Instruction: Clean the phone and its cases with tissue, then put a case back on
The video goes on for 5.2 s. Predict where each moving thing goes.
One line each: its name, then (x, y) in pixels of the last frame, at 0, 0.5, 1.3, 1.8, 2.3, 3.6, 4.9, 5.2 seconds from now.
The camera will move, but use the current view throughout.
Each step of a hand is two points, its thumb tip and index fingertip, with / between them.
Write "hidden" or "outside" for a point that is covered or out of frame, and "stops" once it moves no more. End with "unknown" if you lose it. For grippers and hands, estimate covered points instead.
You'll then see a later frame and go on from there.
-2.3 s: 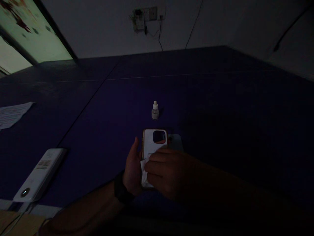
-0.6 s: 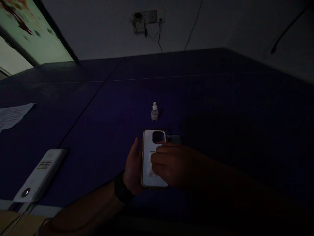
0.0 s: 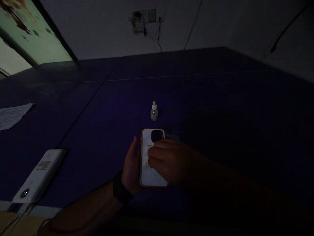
white tissue: (147, 159) (150, 166) (147, 168) (144, 171) (149, 160) (147, 177) (150, 166) (146, 169)
left hand: (143, 140)/(153, 138) (138, 139)/(153, 140) (143, 139)/(152, 136) (138, 138)/(157, 139) (144, 140)/(154, 138) (139, 140)/(159, 141) unknown
right hand: (147, 166)/(155, 171) (148, 169)/(156, 176) (146, 173)/(155, 179) (144, 173)/(152, 178) (148, 167)/(155, 174) (145, 175)/(155, 182) (146, 170)/(153, 175) (144, 172)/(151, 175)

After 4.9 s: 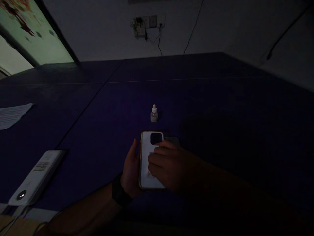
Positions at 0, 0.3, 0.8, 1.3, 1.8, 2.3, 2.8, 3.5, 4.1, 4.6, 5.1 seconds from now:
printed phone case with white lining: hidden (151, 159) (153, 161) (152, 159) (152, 160) (152, 159) (152, 160) (152, 160) (150, 158) (146, 157) (144, 156)
white tissue: (149, 168) (145, 171) (149, 169) (144, 182) (148, 165) (145, 181) (144, 173) (145, 169) (147, 168) (147, 173) (150, 158)
right hand: (144, 173)/(152, 178) (143, 175)/(150, 178) (145, 172)/(151, 177) (143, 176)/(151, 181) (144, 171)/(152, 177) (143, 178)/(153, 183) (143, 176)/(150, 180) (144, 174)/(151, 178) (150, 172)/(157, 178) (146, 182)/(149, 178) (152, 172)/(151, 165)

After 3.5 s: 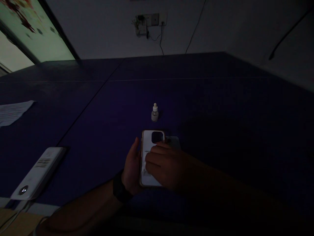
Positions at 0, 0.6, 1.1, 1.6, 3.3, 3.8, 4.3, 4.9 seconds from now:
printed phone case with white lining: (153, 157) (151, 156) (146, 155) (144, 153) (142, 158) (141, 158) (136, 155) (126, 150)
white tissue: (146, 167) (147, 165) (147, 170) (150, 156) (152, 148) (147, 158) (144, 155) (139, 174)
left hand: (140, 140)/(156, 141) (145, 137)/(156, 136) (140, 137)/(153, 140) (140, 131)/(151, 136) (139, 133)/(147, 131) (140, 132)/(148, 129) unknown
right hand: (145, 171)/(152, 175) (150, 169)/(157, 175) (146, 179)/(149, 175) (152, 170)/(152, 163) (149, 163)/(153, 164) (145, 170)/(150, 170) (146, 162)/(148, 164) (141, 170)/(143, 173)

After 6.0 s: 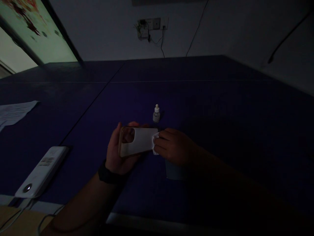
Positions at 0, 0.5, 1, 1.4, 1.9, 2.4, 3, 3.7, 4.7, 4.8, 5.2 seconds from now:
printed phone case with white lining: (140, 140) (140, 146) (138, 148) (139, 150) (140, 150) (140, 152) (140, 151) (140, 152) (144, 154) (141, 152) (138, 148)
white tissue: (155, 144) (154, 141) (152, 139) (151, 141) (149, 144) (142, 164) (143, 162) (147, 158) (139, 182) (148, 154) (141, 175)
left hand: (123, 123)/(136, 126) (137, 132)/(150, 126) (136, 137)/(146, 125) (136, 141)/(147, 127) (137, 142)/(147, 127) (138, 145)/(147, 128) (137, 146)/(145, 128) (136, 146)/(145, 129) (139, 150)/(147, 130) (138, 149)/(146, 130) (130, 143)/(138, 125)
right hand: (154, 148)/(158, 151) (155, 147)/(153, 148) (155, 144)/(149, 143) (152, 147)/(150, 151) (150, 151)/(150, 156) (145, 162)/(146, 165) (145, 162)/(145, 165) (147, 161)/(148, 164) (141, 178)/(143, 184) (148, 157)/(149, 164) (137, 202)/(137, 180)

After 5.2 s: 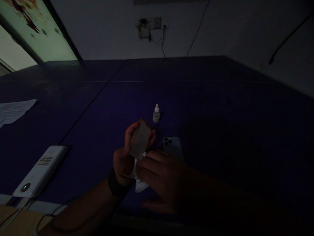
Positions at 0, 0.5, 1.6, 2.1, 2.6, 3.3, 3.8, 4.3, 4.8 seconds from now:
printed phone case with white lining: (138, 148) (136, 144) (129, 144) (130, 146) (132, 147) (128, 132) (138, 138) (140, 138) (150, 151)
white tissue: (140, 176) (146, 155) (142, 164) (138, 182) (144, 169) (151, 155) (165, 137) (173, 129) (167, 135)
left hand: (130, 144)/(138, 125) (123, 123)/(144, 123) (109, 144)/(134, 125) (110, 150)/(136, 125) (113, 148)/(137, 127) (88, 132)/(115, 113) (121, 122)/(144, 116) (128, 123)/(150, 121) (143, 134)/(148, 128)
right hand: (136, 202)/(136, 180) (146, 161)/(151, 165) (144, 165)/(143, 168) (142, 173)/(141, 176) (145, 170)/(144, 173) (150, 154)/(152, 157) (169, 139)/(166, 142) (179, 131)/(170, 130) (171, 137)/(165, 136)

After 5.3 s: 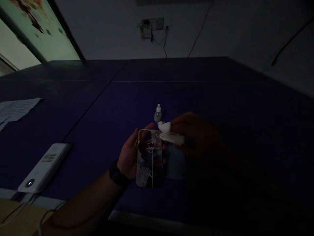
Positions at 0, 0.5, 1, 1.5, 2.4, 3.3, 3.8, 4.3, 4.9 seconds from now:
printed phone case with white lining: (150, 158) (152, 162) (151, 161) (151, 160) (146, 153) (141, 149) (141, 151) (143, 151) (146, 154)
white tissue: (169, 133) (147, 146) (142, 158) (139, 174) (137, 189) (140, 172) (145, 153) (147, 144) (149, 151)
left hand: (140, 128)/(155, 124) (141, 132)/(152, 132) unknown
right hand: (169, 139)/(163, 136) (155, 148)/(143, 138) (149, 160)/(136, 147) (146, 173)/(131, 158) (142, 197)/(130, 172) (144, 208)/(127, 172) (146, 191)/(137, 148) (147, 189)/(140, 149) (150, 178)/(143, 156)

